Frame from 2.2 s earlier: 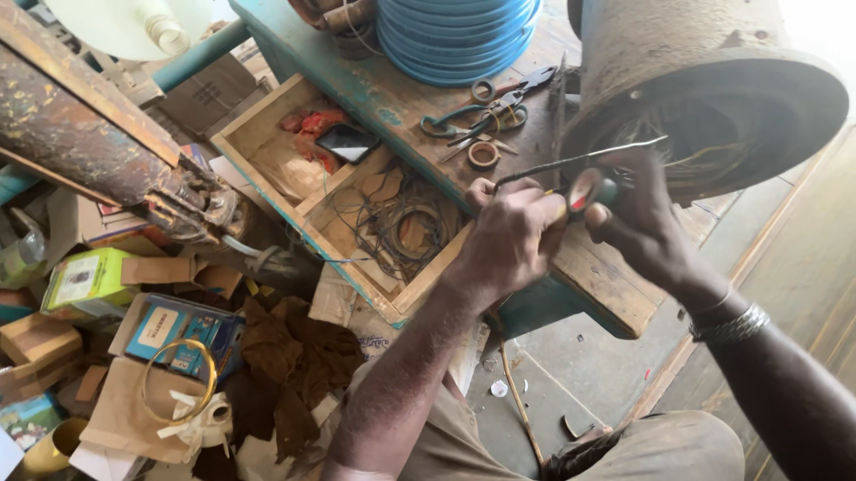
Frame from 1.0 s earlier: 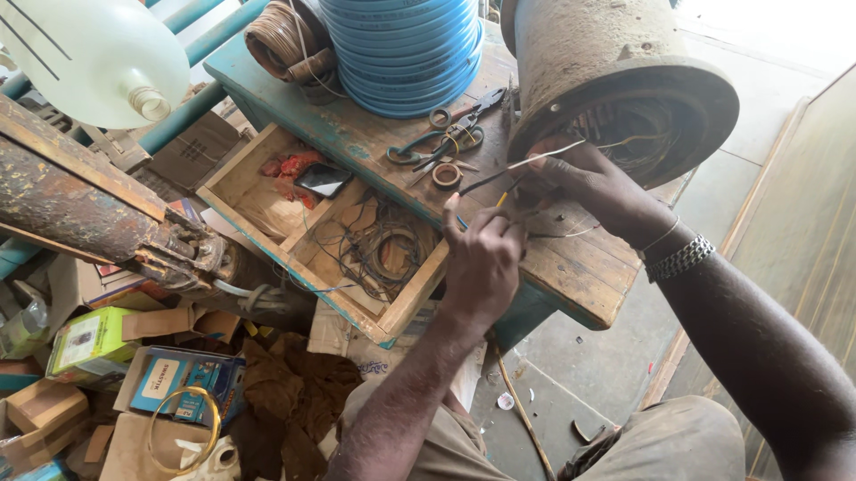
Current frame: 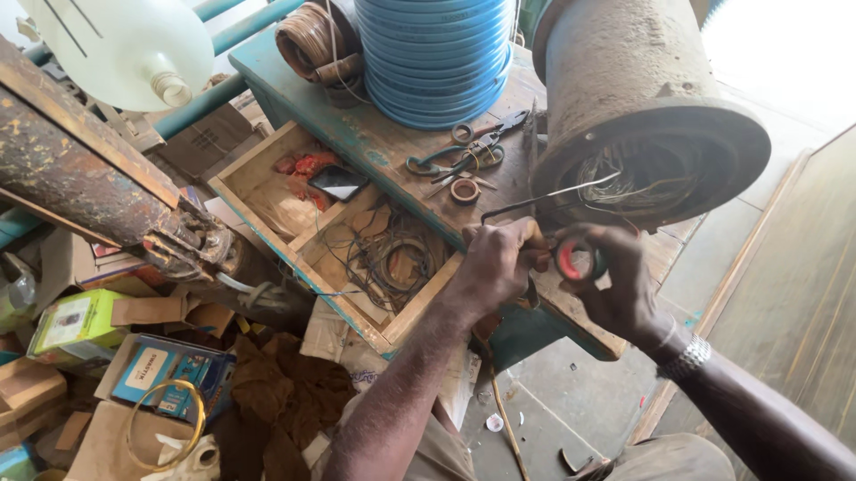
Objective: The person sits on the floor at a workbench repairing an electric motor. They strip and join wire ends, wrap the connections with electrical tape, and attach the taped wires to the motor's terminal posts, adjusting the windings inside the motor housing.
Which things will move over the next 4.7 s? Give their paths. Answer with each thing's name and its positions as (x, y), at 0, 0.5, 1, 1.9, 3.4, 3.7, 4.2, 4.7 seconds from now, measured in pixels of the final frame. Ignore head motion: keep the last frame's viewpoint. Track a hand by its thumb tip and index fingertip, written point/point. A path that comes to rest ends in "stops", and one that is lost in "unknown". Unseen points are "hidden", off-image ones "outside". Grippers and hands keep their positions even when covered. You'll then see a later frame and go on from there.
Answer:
black electrical tape roll with red core: (578, 259) (571, 266) (565, 273) (561, 227) (552, 279) (579, 239) (559, 233) (562, 283)
left hand: (534, 250)/(541, 246) (538, 262)/(552, 249) (551, 263)/(554, 258) (555, 258)/(555, 241) (554, 258)/(557, 256) (549, 248)/(549, 242) (549, 255)/(564, 239) (558, 257)/(558, 258)
right hand: (564, 274)/(588, 237) (562, 234)/(562, 224) (564, 289)/(568, 281) (566, 234)/(570, 198) (559, 283)/(556, 288) (564, 265)/(598, 216) (559, 221)/(569, 217) (567, 291)/(566, 291)

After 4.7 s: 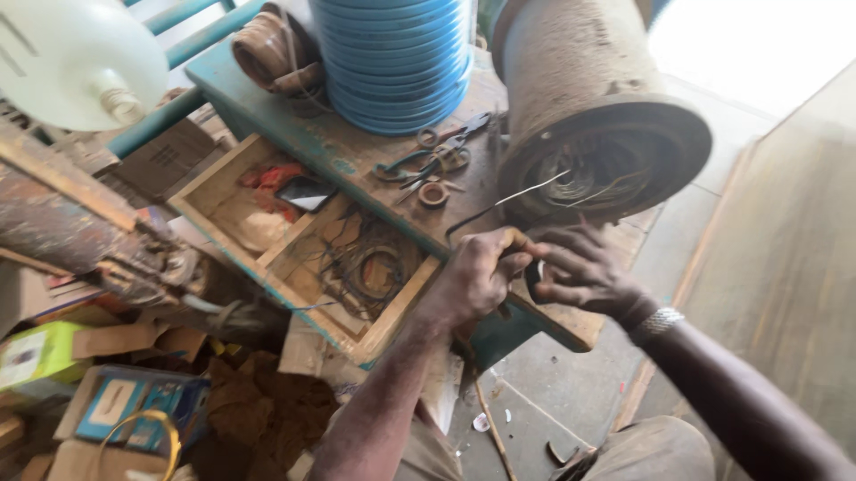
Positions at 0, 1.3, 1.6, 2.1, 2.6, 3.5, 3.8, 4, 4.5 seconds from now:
black electrical tape roll with red core: (535, 278) (532, 288) (530, 289) (548, 230) (534, 274) (540, 278) (542, 280) hidden hidden
left hand: (528, 253)/(528, 254) (516, 267)/(520, 257) (524, 270)/(529, 268) (517, 258)/(523, 256) (520, 259)/(520, 253) stops
right hand: (540, 285)/(538, 285) (533, 243)/(540, 215) (540, 289)/(533, 294) (542, 241)/(562, 204) (543, 283)/(541, 231) (536, 233)/(538, 240) (538, 289)/(546, 264) (540, 295)/(533, 285) (533, 237)/(541, 232)

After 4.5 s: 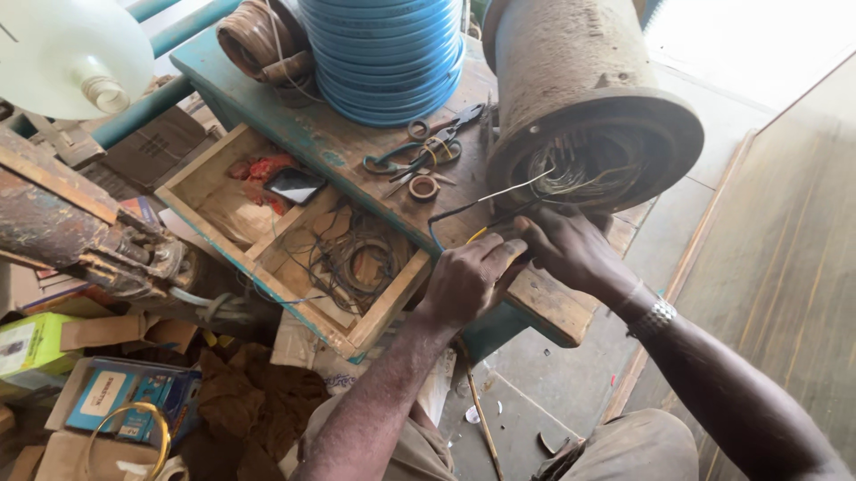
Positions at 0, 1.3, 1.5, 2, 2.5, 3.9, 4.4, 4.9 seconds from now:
black electrical tape roll with red core: hidden (543, 266) (528, 257) (538, 271) (501, 233) (533, 271) (506, 227) (533, 274)
three-core cable spliced to motor lead wires: (476, 235) (494, 239) (484, 232) (484, 228) (484, 225) (486, 227) (483, 224) (487, 238)
left hand: (514, 256)/(518, 241) (551, 298)/(539, 238) (547, 273)/(523, 236) (540, 258)/(533, 222) (532, 242)/(512, 222) (535, 269)/(527, 211) (527, 249)/(506, 217) (545, 299)/(532, 226)
right hand: (525, 230)/(533, 225) (556, 246)/(549, 242) (551, 248)/(549, 245) (541, 247)/(539, 244) (538, 258)/(540, 248) (540, 243)/(534, 244) (536, 258)/(542, 252) (541, 247)/(537, 246)

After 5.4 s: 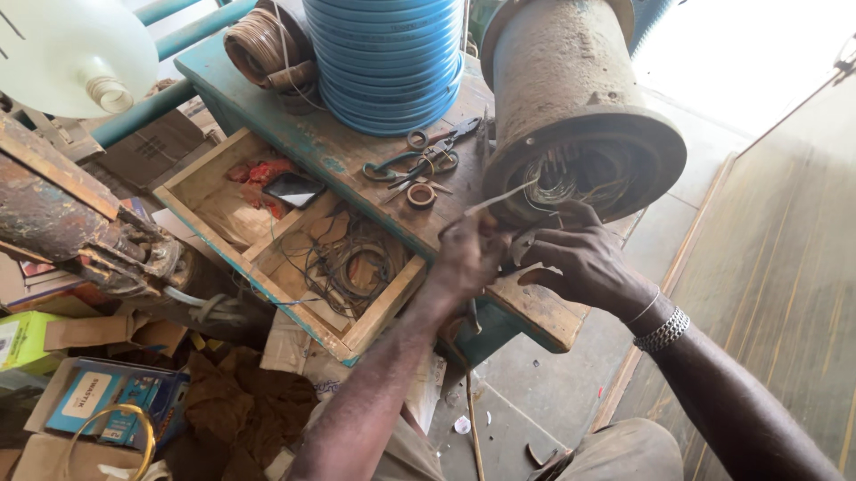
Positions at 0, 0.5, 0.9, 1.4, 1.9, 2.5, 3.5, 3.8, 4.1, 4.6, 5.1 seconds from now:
black electrical tape roll with red core: (514, 249) (527, 282) (507, 250) (528, 287) (480, 244) (506, 289) (505, 287) (488, 297) (491, 295) (513, 281) (482, 237)
three-core cable spliced to motor lead wires: (488, 238) (482, 253) (485, 256) (492, 258) (479, 259) (483, 260) (477, 254) (478, 256) (477, 252) (471, 243) (476, 251)
left hand: (508, 235)/(495, 225) (541, 298)/(520, 251) (517, 259)/(486, 235) (541, 331)/(524, 257) (509, 251)/(488, 245) (514, 298)/(503, 268) (513, 264)/(499, 262) (505, 342)/(498, 267) (503, 329)/(499, 267) (509, 307)/(508, 254) (506, 254)/(490, 235)
right hand: (520, 279)/(523, 268) (532, 265)/(528, 258) (530, 265)/(528, 264) (541, 262)/(540, 262) (537, 253)/(536, 256) (535, 254)/(537, 258) (521, 278)/(519, 261) (521, 272)/(521, 261) (522, 274)/(519, 256) (521, 262)/(507, 249) (521, 272)/(514, 253)

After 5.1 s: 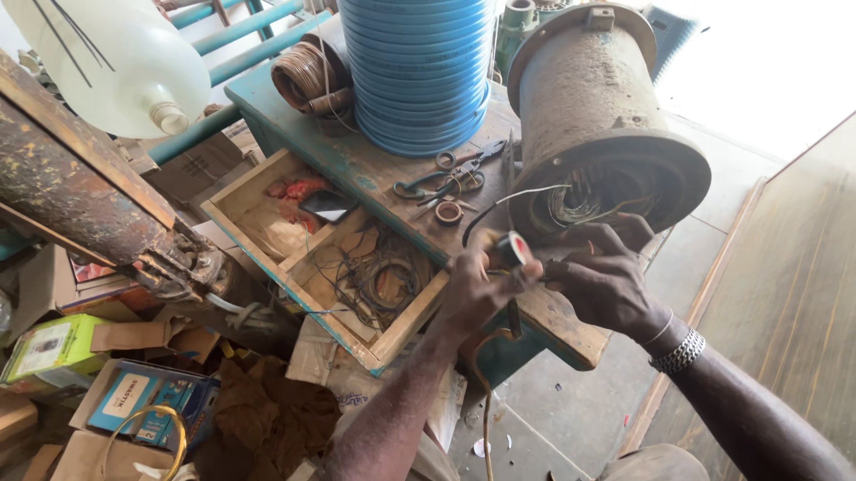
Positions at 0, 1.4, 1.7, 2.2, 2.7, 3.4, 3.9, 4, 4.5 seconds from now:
black electrical tape roll with red core: (512, 251) (535, 268) (547, 309) (550, 309) (517, 266) (532, 282) (555, 325) (553, 331) (552, 335)
three-core cable spliced to motor lead wires: (506, 265) (515, 271) (516, 270) (517, 265) (516, 277) (511, 275) (515, 283) stops
left hand: (537, 268)/(520, 249) (542, 281)/(525, 251) (558, 336)/(557, 291) (566, 324)/(546, 281) (533, 273)/(524, 270) (533, 271)/(523, 263) (536, 309)/(536, 302) (536, 312)/(535, 305) (536, 320)/(535, 313)
right hand: (550, 287)/(543, 268) (549, 298)/(550, 285) (557, 290)/(554, 282) (568, 286)/(566, 278) (547, 292)/(547, 281) (538, 305)/(543, 299) (551, 298)/(558, 292) (555, 307)/(563, 297) (544, 362)/(554, 310)

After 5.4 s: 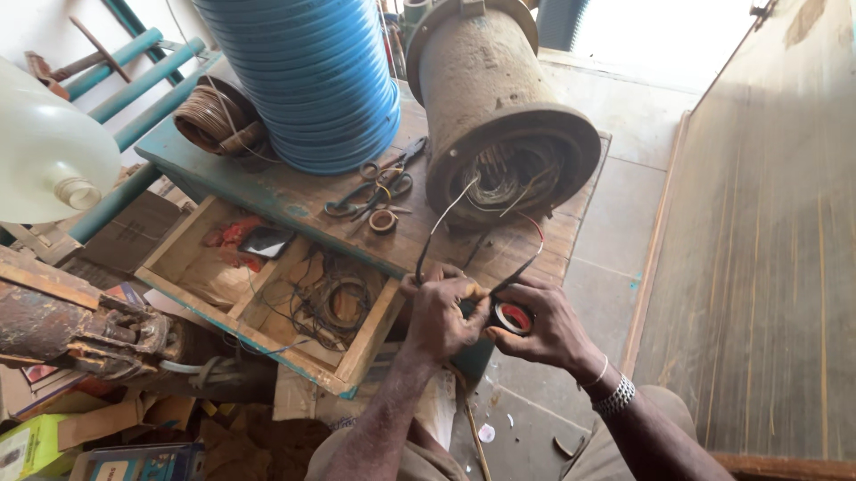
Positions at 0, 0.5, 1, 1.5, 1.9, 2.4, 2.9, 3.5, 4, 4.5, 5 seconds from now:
black electrical tape roll with red core: (512, 317) (558, 295) (523, 250) stops
three-core cable spliced to motor lead wires: (463, 278) (465, 282) (474, 282) (475, 299) (513, 323) (538, 317) (474, 303) (481, 303) (503, 307) (512, 313) (515, 313)
left hand: (485, 303)/(484, 297) (486, 301)/(486, 293) (490, 311)/(492, 307) (491, 322)/(488, 309) (458, 366)/(455, 356) (532, 319)/(503, 289) (462, 249)/(493, 256) (501, 190)/(470, 184) (533, 209)/(481, 190) (520, 225)/(508, 185) (474, 252)/(468, 216)
right hand: (493, 332)/(499, 298) (534, 307)/(542, 279) (534, 258)/(558, 228) (482, 364)/(495, 327) (524, 378)/(531, 357) (564, 357)/(550, 354) (504, 350)/(491, 366) (502, 346)/(502, 371) (514, 354)/(510, 378) (521, 357)/(516, 381) (528, 357)/(523, 380)

